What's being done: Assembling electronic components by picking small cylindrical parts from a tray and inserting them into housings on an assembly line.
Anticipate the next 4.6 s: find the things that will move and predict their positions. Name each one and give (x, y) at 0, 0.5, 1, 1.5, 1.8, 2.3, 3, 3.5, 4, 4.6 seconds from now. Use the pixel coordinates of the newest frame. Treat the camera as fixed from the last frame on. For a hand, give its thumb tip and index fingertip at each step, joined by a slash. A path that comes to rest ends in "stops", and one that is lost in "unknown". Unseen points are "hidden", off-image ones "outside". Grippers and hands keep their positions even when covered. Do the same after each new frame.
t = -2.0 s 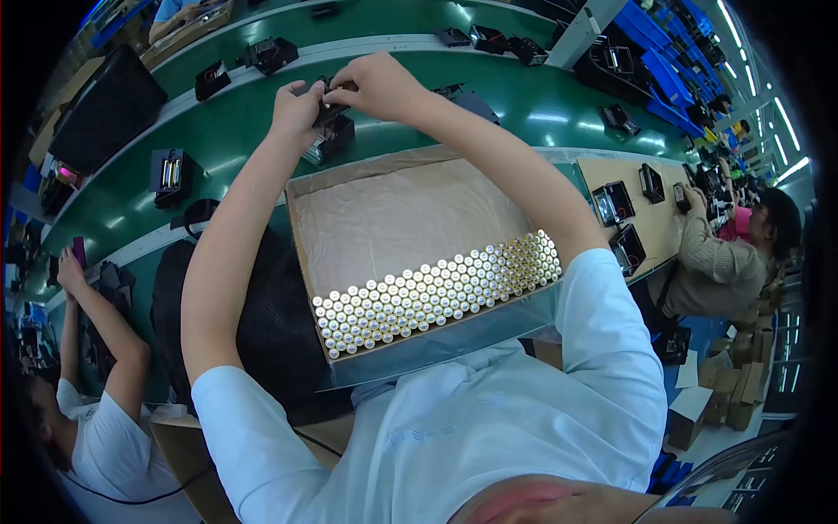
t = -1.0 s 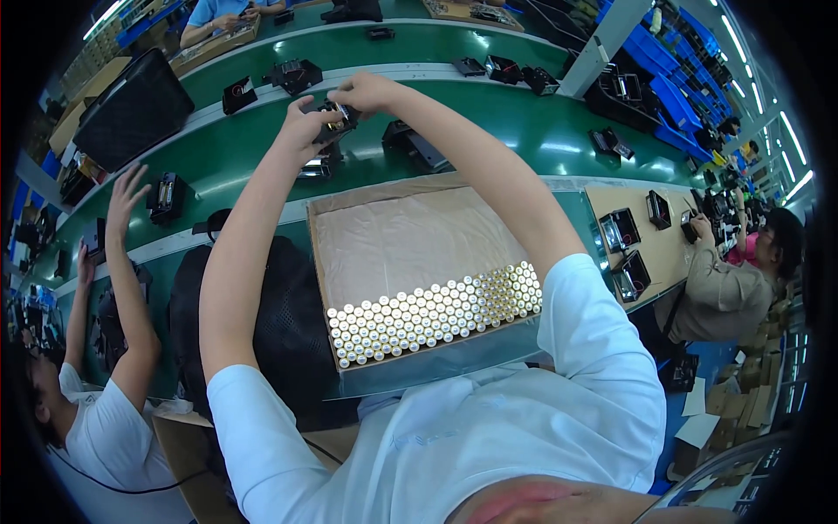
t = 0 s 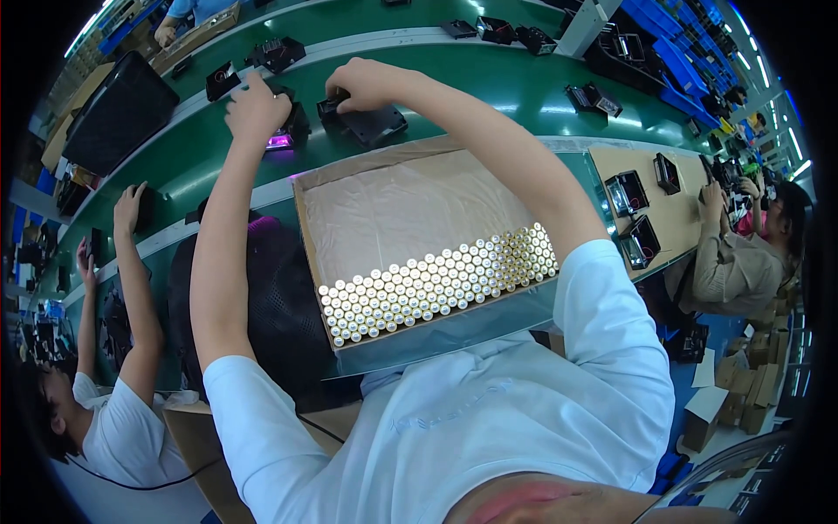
black lamp housing with battery compartment: (284, 124) (212, 181) (212, 181) (212, 181) (212, 181) (212, 181) (212, 181) (212, 181) (212, 181) hidden
black lamp housing with battery compartment: (365, 121) (330, 123) (313, 124) (328, 137) (320, 143) (337, 114) (368, 93) (382, 92) (384, 108) (328, 98)
bunch of gold AA batteries: (285, 104) (258, 124) (223, 152) (223, 152) (223, 152) (223, 152) (223, 152) hidden hidden hidden
bunch of gold AA batteries: hidden hidden hidden (331, 278) (340, 274) (346, 270) (391, 64) (412, 56) hidden hidden
left hand: (269, 94)/(262, 69) (306, 89)/(305, 71) (313, 57)/(294, 46) (341, 68)/(323, 55) (340, 70)/(324, 57) (328, 79)/(322, 72) (381, 55)/(369, 50) (403, 60)/(379, 58) (405, 64)/(381, 61) (357, 87)/(354, 74)
right hand: (344, 97)/(335, 90) (336, 121)/(322, 118) (327, 275)/(336, 271) (326, 270)/(333, 275) (337, 266)/(333, 268) (349, 265)/(339, 267) (383, 62)/(381, 63) (408, 54)/(407, 44) (414, 63)/(406, 57) (359, 55)/(361, 49)

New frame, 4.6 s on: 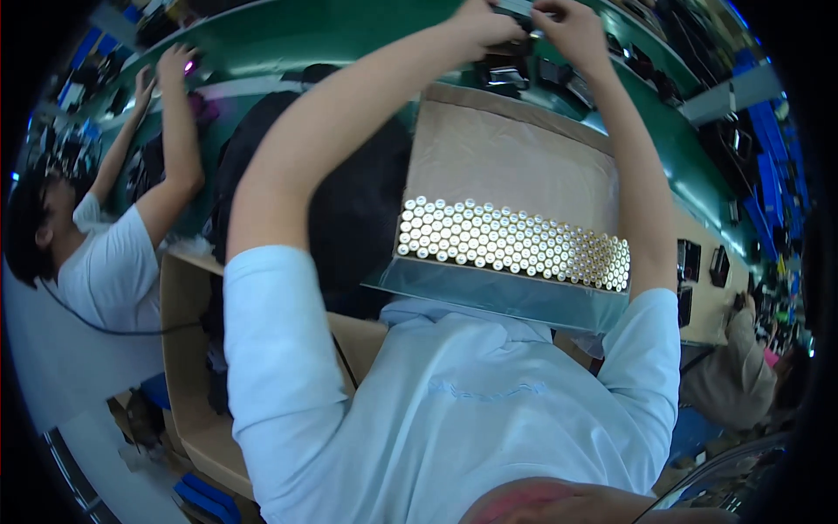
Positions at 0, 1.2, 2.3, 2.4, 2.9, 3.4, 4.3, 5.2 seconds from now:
black lamp housing with battery compartment: (511, 33) (468, 28) (373, 31) stops
black lamp housing with battery compartment: hidden (506, 64) (485, 39) (482, 37) (489, 52) (474, 58) (427, 57) (448, 38)
bunch of gold AA batteries: hidden hidden hidden hidden hidden hidden (471, 211) (507, 66)
left hand: (512, 41)/(511, 30) (453, 30)/(440, 3) (437, 39)/(442, 2) (443, 43)/(445, 8) (454, 60)/(461, 27) (445, 66)/(455, 51) (439, 12)/(447, 8) (446, 18)/(450, 13)
right hand: (533, 16)/(535, 13) (463, 18)/(459, 22) (472, 24)/(473, 2) (476, 17)/(475, 1) (501, 20)/(492, 17) (492, 115)/(482, 113) (475, 217)/(473, 208) (495, 51)/(497, 59)

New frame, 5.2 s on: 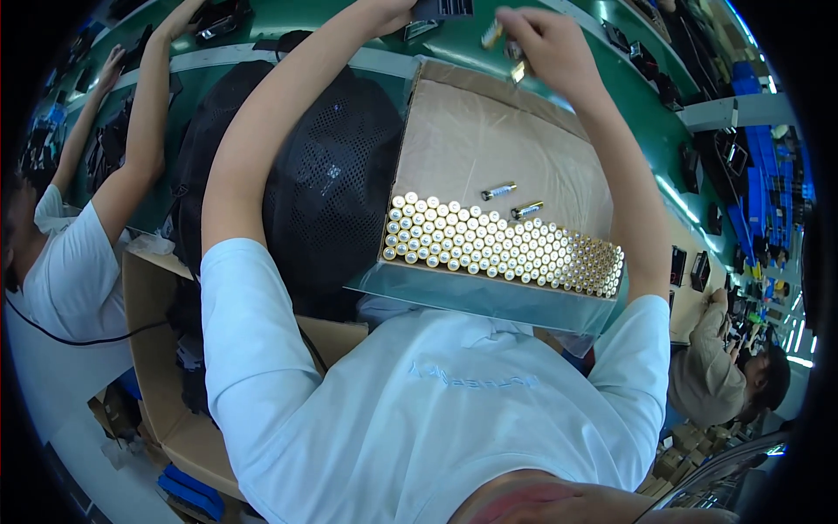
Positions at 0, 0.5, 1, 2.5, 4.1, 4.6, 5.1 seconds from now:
black lamp housing with battery compartment: (439, 12) (434, 2) (425, 2) (378, 19) (429, 15) stops
bunch of gold AA batteries: (508, 50) (456, 5) (438, 2) outside (453, 14) stops
gold AA battery: (498, 191) (498, 191) (498, 191) (498, 191) (519, 212) hidden hidden
left hand: outside outside outside outside (557, 118)/(545, 106) (568, 121)/(544, 117) (588, 66)/(576, 76)
right hand: (497, 31)/(497, 40) outside outside (468, 19)/(468, 9) (536, 209)/(510, 201) (528, 206)/(517, 199) (548, 190)/(546, 195)

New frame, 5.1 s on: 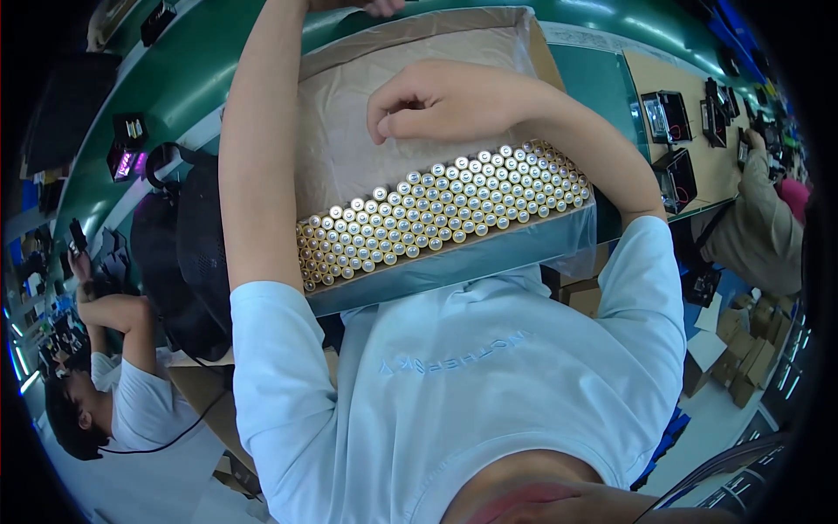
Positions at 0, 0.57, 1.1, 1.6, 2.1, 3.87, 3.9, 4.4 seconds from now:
black lamp housing with battery compartment: hidden hidden hidden (180, 43) (158, 68) (190, 65) (193, 58) (210, 41)
bunch of gold AA batteries: hidden (325, 228) (358, 188) (342, 189) (280, 160) (224, 16) (219, 6) (208, 10)
left hand: outside outside (131, 20)/(144, 7) (153, 37)/(144, 43) (153, 48)/(118, 70) (189, 23)/(188, 11) (190, 20)/(191, 8) (184, 9)/outside
right hand: (366, 171)/(373, 173) (338, 235)/(346, 229) (365, 213)/(367, 208) (338, 204)/(348, 193) (239, 158)/(284, 168) (223, 45)/(228, 49) (214, 31)/(222, 33) (194, 12)/(217, 4)

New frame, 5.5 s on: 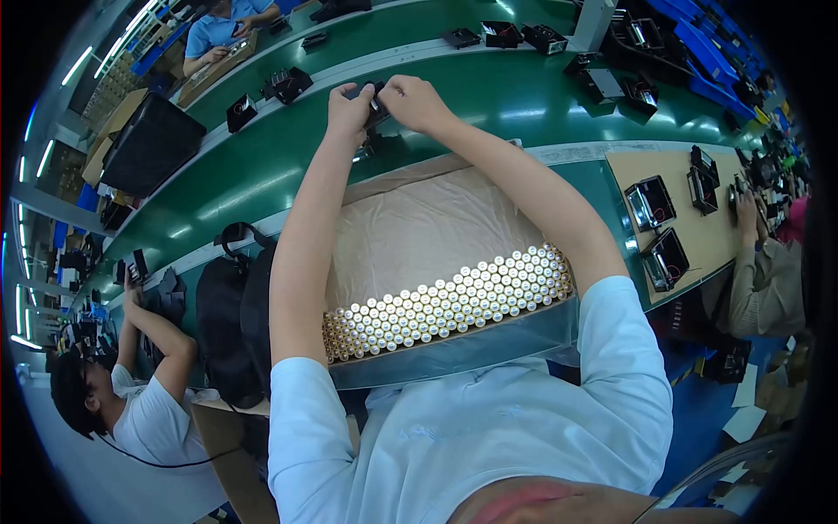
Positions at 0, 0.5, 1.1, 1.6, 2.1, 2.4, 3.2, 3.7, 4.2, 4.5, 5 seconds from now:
black lamp housing with battery compartment: (376, 115) (385, 124) (377, 122) (400, 102) (393, 95) (395, 100) (345, 153) (317, 160) stops
black lamp housing with battery compartment: (597, 81) (597, 81) (597, 81) (597, 81) (597, 81) (597, 81) (597, 81) (597, 81) (597, 81) (597, 81) (492, 104)
bunch of gold AA batteries: (376, 102) (389, 98) (389, 103) (394, 100) (392, 101) (390, 105) hidden hidden hidden hidden hidden
bunch of gold AA batteries: hidden hidden hidden hidden hidden hidden hidden (463, 255) (478, 255) (476, 251) (468, 238)
left hand: (370, 89)/(355, 86) (376, 94)/(377, 87) (364, 100)/(368, 92) (394, 102)/(375, 84) (399, 110)/(379, 81) (394, 114)/(374, 83) (356, 86)/(345, 70) (354, 95)/(346, 79) (367, 83)/(363, 72) (368, 72)/(366, 62) (358, 92)/(375, 87)
right hand: (379, 98)/(386, 100) (385, 91)/(381, 86) (380, 107)/(375, 100) (402, 67)/(393, 68) (395, 86)/(394, 81) (393, 97)/(390, 86) (461, 261)/(461, 262) (471, 256)/(460, 259) (487, 252)/(467, 256) (480, 247)/(464, 251) (469, 232)/(457, 235)

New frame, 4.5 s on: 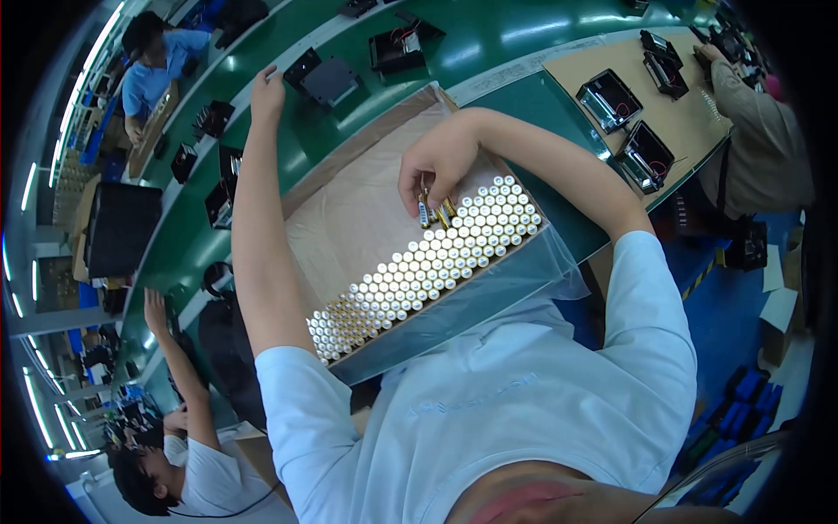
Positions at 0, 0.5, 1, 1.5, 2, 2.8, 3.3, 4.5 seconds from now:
black lamp housing with battery compartment: (325, 80) (310, 103) (281, 98) (382, 66) (419, 45) (438, 39) (436, 39) (374, 99)
black lamp housing with battery compartment: (398, 48) (398, 48) (398, 48) (398, 48) (398, 48) (398, 48) (398, 48) (233, 178)
bunch of gold AA batteries: (433, 210) (422, 199) (353, 104) (391, 52) (412, 27) (437, 13) (426, 31) hidden
left hand: (279, 77)/(275, 69) (278, 100)/(292, 88) (274, 79)/(271, 68) (367, 27)/(368, 28) (405, 8)/(405, 14) (431, 19)/(419, 11) (435, 36)/(403, 15) (230, 152)/(222, 146)
right hand: (435, 205)/(421, 214) (421, 193)/(411, 201) (359, 102)/(347, 101) (384, 36)/(379, 22) (417, 15)/(416, 1) (429, 10)/(431, 1) (426, 13)/(454, 22) (381, 130)/(379, 144)

